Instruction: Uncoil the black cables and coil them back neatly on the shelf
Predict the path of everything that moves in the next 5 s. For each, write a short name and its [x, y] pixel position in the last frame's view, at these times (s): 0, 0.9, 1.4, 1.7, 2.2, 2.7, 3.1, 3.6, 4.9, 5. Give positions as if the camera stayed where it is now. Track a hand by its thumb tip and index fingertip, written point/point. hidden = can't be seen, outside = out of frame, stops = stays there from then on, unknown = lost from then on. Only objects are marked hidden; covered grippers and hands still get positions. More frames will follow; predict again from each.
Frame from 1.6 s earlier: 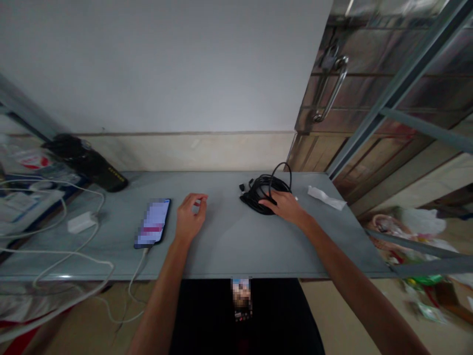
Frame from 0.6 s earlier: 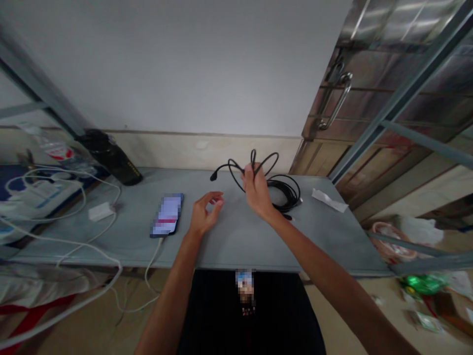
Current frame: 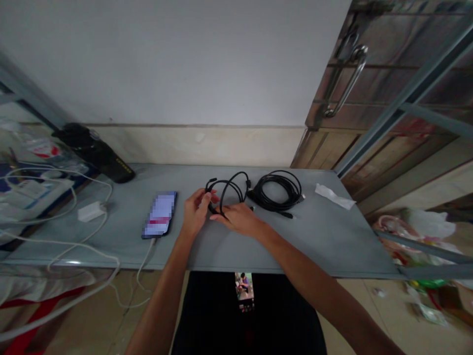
thin black cable: [228, 192] [291, 170] [229, 187] [216, 191] [217, 194] stops
thick black cable: hidden hidden hidden hidden hidden hidden hidden [274, 191] [331, 190] [316, 209]
left hand: [210, 192]/[216, 194] [193, 187]/[201, 186] [192, 187]/[202, 187] [193, 186]/[206, 192] [208, 190]/[199, 183] [213, 197]/[219, 197] [219, 200]/[222, 204] [215, 195]/[216, 201] [291, 304]/[279, 241] [298, 315]/[285, 255]
right hand: [211, 220]/[217, 216] outside/[446, 117] [264, 157]/[255, 171] [214, 208]/[217, 210] [211, 215]/[217, 213] [213, 215]/[218, 209] [219, 211]/[221, 202] [263, 208]/[265, 200] [401, 189]/[369, 208] [361, 214]/[338, 226]

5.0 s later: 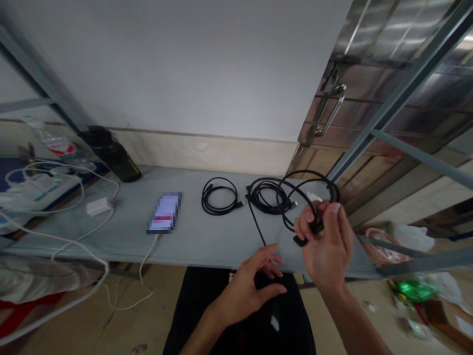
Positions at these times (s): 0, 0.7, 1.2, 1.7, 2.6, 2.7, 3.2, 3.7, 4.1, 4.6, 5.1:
thick black cable: [303, 202] [259, 239] [257, 229] [274, 245] [248, 248] [251, 252] [262, 242] [258, 235] [261, 235] [231, 205] [220, 196]
left hand: [288, 294]/[279, 246] [257, 305]/[259, 292] [166, 273]/[161, 272] [155, 266]/[154, 263] [220, 234]/[220, 242] [225, 239]/[223, 241] [261, 233]/[261, 229] [260, 229]/[249, 235] [252, 225]/[249, 241] [223, 223]/[221, 221] [219, 208]/[218, 205]
right hand: [331, 200]/[317, 212] [283, 239]/[272, 248] [360, 235]/[344, 238] [391, 248]/[376, 252] [264, 238]/[247, 257] [270, 237]/[255, 260] [279, 220]/[287, 250] [276, 215]/[275, 238] [277, 215]/[278, 238] [234, 224]/[244, 221] [227, 207]/[228, 204]

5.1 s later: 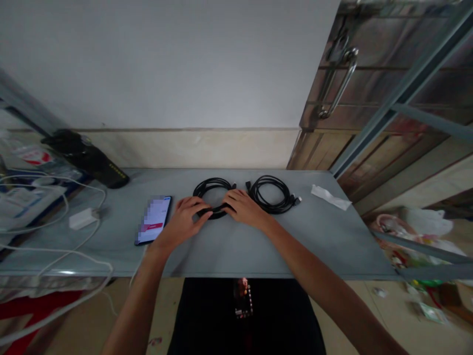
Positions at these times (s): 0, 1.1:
left hand: [212, 213]/[212, 210] [221, 198]/[219, 204]

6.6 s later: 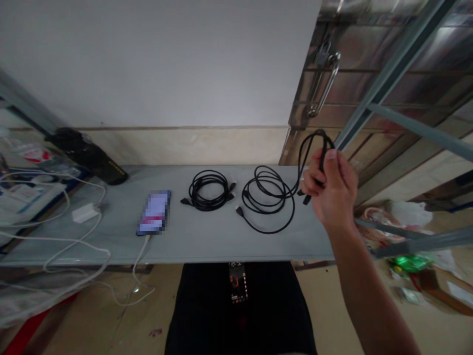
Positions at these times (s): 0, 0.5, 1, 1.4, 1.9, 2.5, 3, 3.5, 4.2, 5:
thick black cable: [297, 179] [304, 173] [271, 216] [270, 225] [289, 189] [319, 151] [363, 132] [303, 159] [292, 114] [280, 100]
thin black cable: [269, 184] [267, 191] [270, 192] [275, 193] [310, 199] [304, 172] [305, 168] [281, 178] [247, 180] [278, 204]
right hand: [329, 149]/[315, 161] [345, 127]/[322, 144] [273, 229]/[275, 230] [270, 254]/[266, 248] [293, 199]/[306, 175] [344, 137]/[332, 149] [401, 104]/[371, 122] [351, 73]/[341, 109] unknown

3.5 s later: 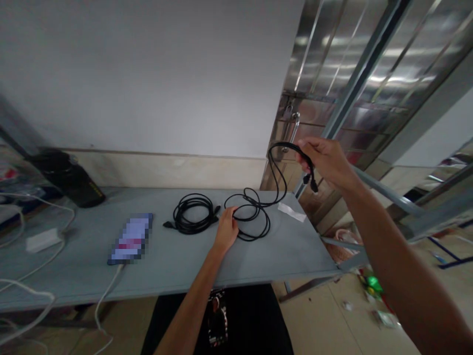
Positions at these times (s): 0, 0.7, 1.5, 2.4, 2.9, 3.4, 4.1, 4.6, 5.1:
thick black cable: [275, 187] [267, 155] [256, 153] [301, 178] [306, 212] [282, 229] [249, 226] [275, 195] [231, 245]
thin black cable: [256, 201] [233, 203] [255, 208] [254, 188] [247, 184] [252, 201] [239, 204] stops
left hand: [233, 220]/[239, 208] [233, 214]/[229, 202] [252, 201]/[250, 189] [220, 149]/[226, 138] [218, 145]/[223, 140] [242, 193]/[239, 190] [229, 239]/[231, 226] [220, 230]/[218, 223] [211, 260]/[218, 250]
right hand: [297, 139]/[297, 156] [320, 28]/[332, 28] outside outside/[375, 33] [374, 51]/[338, 83] [330, 145]/[307, 150] [240, 246]/[245, 242] [293, 179]/[294, 193] [238, 247]/[234, 254]

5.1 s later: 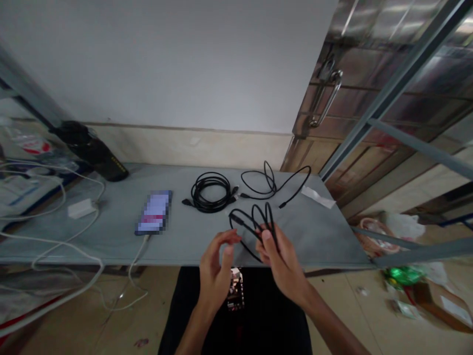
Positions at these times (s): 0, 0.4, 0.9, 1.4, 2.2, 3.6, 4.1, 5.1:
thick black cable: [253, 229] [234, 239] [259, 235] [251, 233] [213, 216] [216, 190] [212, 188] [211, 189]
left hand: [231, 242]/[238, 231] [217, 237]/[228, 231] [156, 248]/[169, 242] [177, 242]/[192, 239] [204, 203]/[208, 203] [217, 195]/[213, 204] [213, 191]/[210, 201] [192, 185]/[197, 187]
right hand: [262, 232]/[256, 239] [243, 259]/[234, 260] [357, 224]/[345, 235] [317, 227]/[303, 235] [214, 233]/[215, 234] [214, 209]/[215, 202] [215, 207]/[216, 196] [282, 194]/[290, 186]

